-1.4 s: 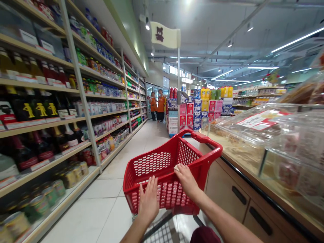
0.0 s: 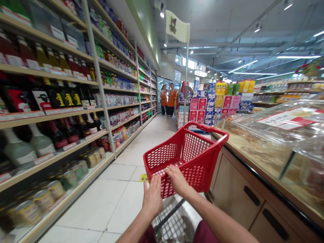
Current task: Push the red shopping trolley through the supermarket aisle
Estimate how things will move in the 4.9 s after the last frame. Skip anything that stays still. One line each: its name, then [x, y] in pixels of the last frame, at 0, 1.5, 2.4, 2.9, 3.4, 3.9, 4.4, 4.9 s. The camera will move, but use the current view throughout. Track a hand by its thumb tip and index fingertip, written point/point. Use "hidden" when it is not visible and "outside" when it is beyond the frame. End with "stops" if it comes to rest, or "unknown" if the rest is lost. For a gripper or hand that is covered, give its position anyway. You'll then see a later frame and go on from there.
red shopping trolley: [181, 162] [187, 160] [183, 159] [186, 160] [189, 159] stops
small crumpled white wipe: [167, 170] [182, 174] [205, 185] [180, 189] [196, 188] [208, 185] [208, 191] [212, 175]
left hand: [157, 197]/[159, 176] [172, 186]/[176, 172] [170, 183]/[175, 175] [166, 186]/[176, 173] [170, 186]/[179, 173] [175, 191]/[184, 175] [174, 192]/[184, 176] [175, 194]/[184, 176]
right hand: [175, 170]/[169, 168] [187, 179]/[182, 169] [211, 195]/[205, 184] [185, 196]/[178, 190] [204, 199]/[195, 190] [214, 197]/[206, 187] [216, 198]/[207, 188] [212, 183]/[207, 174]

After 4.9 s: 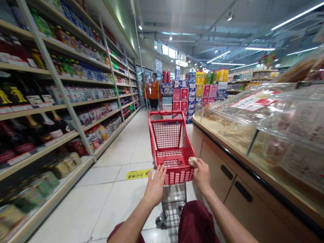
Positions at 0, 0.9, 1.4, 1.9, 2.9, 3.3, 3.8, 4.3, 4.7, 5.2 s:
small crumpled white wipe: [192, 161] [178, 163] [178, 159] [190, 160] [174, 164] [178, 163] [192, 160] [179, 164] [178, 164] [189, 159]
left hand: [158, 188]/[166, 168] [162, 191]/[166, 168] [163, 191]/[167, 168] [165, 190]/[167, 168] [163, 192]/[167, 169] [164, 193]/[167, 169] [164, 192]/[167, 169] [164, 192]/[167, 170] [161, 191]/[166, 170] [161, 191]/[166, 170]
right hand: [193, 169]/[188, 161] [187, 173]/[180, 163] [184, 171]/[176, 161] [190, 167]/[184, 162] [183, 173]/[175, 165] [185, 173]/[178, 164] [189, 172]/[183, 162] [187, 173]/[180, 164] [187, 173]/[180, 164] [189, 172]/[182, 162]

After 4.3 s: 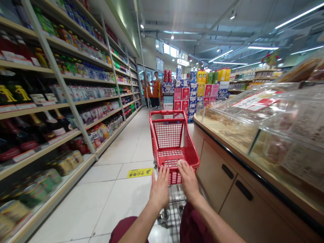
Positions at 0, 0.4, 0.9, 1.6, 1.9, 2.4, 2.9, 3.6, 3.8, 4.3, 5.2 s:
red shopping trolley: [173, 151] [172, 150] [173, 150] [174, 150] [173, 150] [173, 151] [170, 150] [159, 155] [152, 158] [144, 161] [145, 163]
small crumpled white wipe: [180, 163] [179, 164] [190, 159] [175, 162] [178, 163] [183, 161] [193, 159] [193, 164] [187, 159] [175, 156] [195, 156]
left hand: [165, 191]/[169, 169] [163, 190]/[168, 169] [163, 190]/[168, 169] [167, 190]/[170, 170] [167, 189]/[170, 170] [165, 184]/[169, 166] [170, 177]/[171, 169] [156, 172]/[160, 156] [153, 173]/[156, 156] [155, 180]/[157, 161] [158, 182]/[158, 163]
right hand: [188, 172]/[181, 163] [188, 173]/[181, 163] [190, 172]/[183, 162] [183, 174]/[175, 165] [187, 172]/[179, 163] [187, 173]/[180, 163] [197, 167]/[191, 158] [199, 176]/[192, 165] [191, 170]/[185, 160] [185, 165]/[177, 156] [192, 164]/[186, 155]

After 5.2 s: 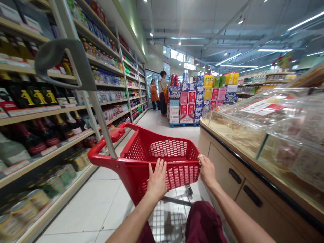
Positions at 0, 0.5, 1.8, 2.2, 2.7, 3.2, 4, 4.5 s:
small crumpled white wipe: [200, 159] [183, 157] [147, 157] [178, 156] [196, 154] [198, 158] [181, 166] [173, 174]
left hand: [165, 181]/[166, 162] [150, 175]/[151, 159] [112, 173]/[109, 155] [137, 175]/[139, 158] [143, 174]/[145, 158] [142, 174]/[144, 158] [141, 176]/[144, 159] [138, 189]/[144, 171]
right hand: [198, 166]/[192, 157] [188, 167]/[181, 157] [154, 168]/[146, 157] [177, 166]/[171, 156] [199, 163]/[195, 154] [202, 174]/[196, 165] [186, 176]/[178, 167] [178, 180]/[170, 173]

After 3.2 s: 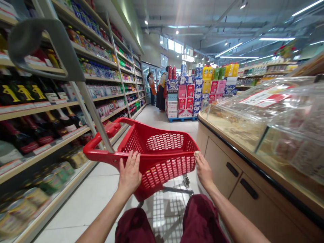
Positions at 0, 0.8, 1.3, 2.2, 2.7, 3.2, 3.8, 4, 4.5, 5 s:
small crumpled white wipe: [196, 154] [179, 162] [171, 170] [153, 162] [143, 180] [118, 165] [136, 177] [144, 160] [165, 165] [176, 168]
left hand: [138, 171]/[141, 155] [138, 173]/[141, 156] [135, 186]/[141, 168] [125, 196]/[132, 176] [119, 201]/[123, 179] [108, 204]/[112, 181] [116, 199]/[118, 178] [125, 195]/[128, 175] [148, 187]/[151, 169] [162, 183]/[165, 166]
right hand: [201, 169]/[195, 161] [184, 172]/[176, 163] [176, 176]/[168, 169] [159, 177]/[151, 170] [148, 181]/[139, 177] [125, 181]/[116, 177] [139, 181]/[131, 178] [151, 176]/[142, 171] [169, 175]/[161, 169] [181, 174]/[173, 168]

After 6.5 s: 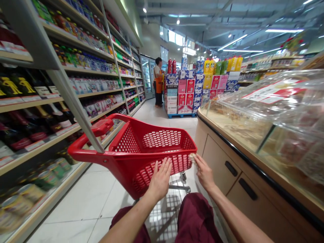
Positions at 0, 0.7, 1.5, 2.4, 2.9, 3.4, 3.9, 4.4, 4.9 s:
small crumpled white wipe: [192, 157] [187, 149] [178, 150] [193, 149] [179, 150] [183, 149] [188, 148] [168, 151] [172, 148]
left hand: [168, 180]/[173, 164] [148, 166]/[150, 152] [149, 171]/[150, 154] [154, 173]/[153, 155] [156, 172]/[156, 155] [158, 173]/[159, 156] [161, 175]/[163, 157] [160, 174]/[161, 157] [152, 173]/[154, 155]
right hand: [200, 167]/[192, 157] [190, 153]/[185, 145] [190, 159]/[181, 149] [194, 156]/[188, 147] [190, 157]/[183, 148] [188, 158]/[181, 149] [190, 156]/[184, 147] [180, 159]/[171, 150] [180, 158]/[171, 149]

